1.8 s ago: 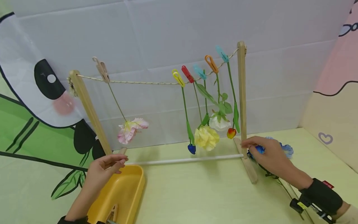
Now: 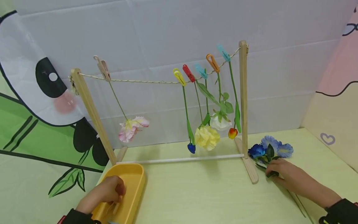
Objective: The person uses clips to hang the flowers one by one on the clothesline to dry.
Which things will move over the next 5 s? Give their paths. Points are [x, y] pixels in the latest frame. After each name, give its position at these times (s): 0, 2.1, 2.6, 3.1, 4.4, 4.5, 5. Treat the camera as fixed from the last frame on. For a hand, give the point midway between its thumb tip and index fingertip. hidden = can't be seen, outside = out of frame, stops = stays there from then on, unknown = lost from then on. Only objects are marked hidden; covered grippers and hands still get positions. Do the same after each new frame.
blue rose with dark leaves: [262, 157] [256, 154] [259, 157] [256, 153] [212, 182] [205, 180] [185, 167]
peach clothespin: hidden hidden [129, 187] [122, 182] [151, 144] [155, 141] [161, 111]
right hand: [262, 176] [259, 183] [251, 188] [244, 172] [192, 144] [188, 142] [171, 126]

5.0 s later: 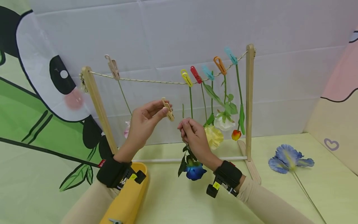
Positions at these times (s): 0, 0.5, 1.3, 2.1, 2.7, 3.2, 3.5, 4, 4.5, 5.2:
blue rose with dark leaves: [192, 165] [187, 146] [188, 138] [186, 137] [186, 131] stops
peach clothespin: [168, 110] [173, 86] [178, 77] stops
left hand: [163, 107] [167, 80] [173, 70] [171, 72] [153, 104] [136, 145] [130, 166] [117, 197] [110, 214] [106, 223]
right hand: [176, 125] [173, 108] [174, 101] [175, 102] [187, 119] [218, 134] [241, 148] [267, 167] [287, 182] [276, 187]

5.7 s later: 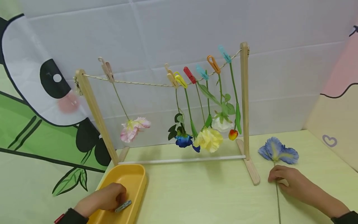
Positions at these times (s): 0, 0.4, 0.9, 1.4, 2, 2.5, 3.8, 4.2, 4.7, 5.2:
pale blue iris flower: [276, 156] [279, 156] [278, 156] [289, 163] [287, 187] [251, 201] [183, 166] [180, 157] [177, 151] [178, 150]
small light blue clothespin: [123, 206] [128, 196] [130, 192] [124, 189] [130, 166] [138, 153] [155, 105] [153, 87] [161, 78] [163, 81]
left hand: [116, 202] [121, 193] [123, 196] [118, 190] [125, 166] [131, 152] [148, 98] [146, 80] [153, 70] [158, 73]
right hand: [268, 182] [267, 185] [261, 184] [257, 184] [233, 176] [210, 172] [166, 128] [165, 119] [163, 112] [164, 111]

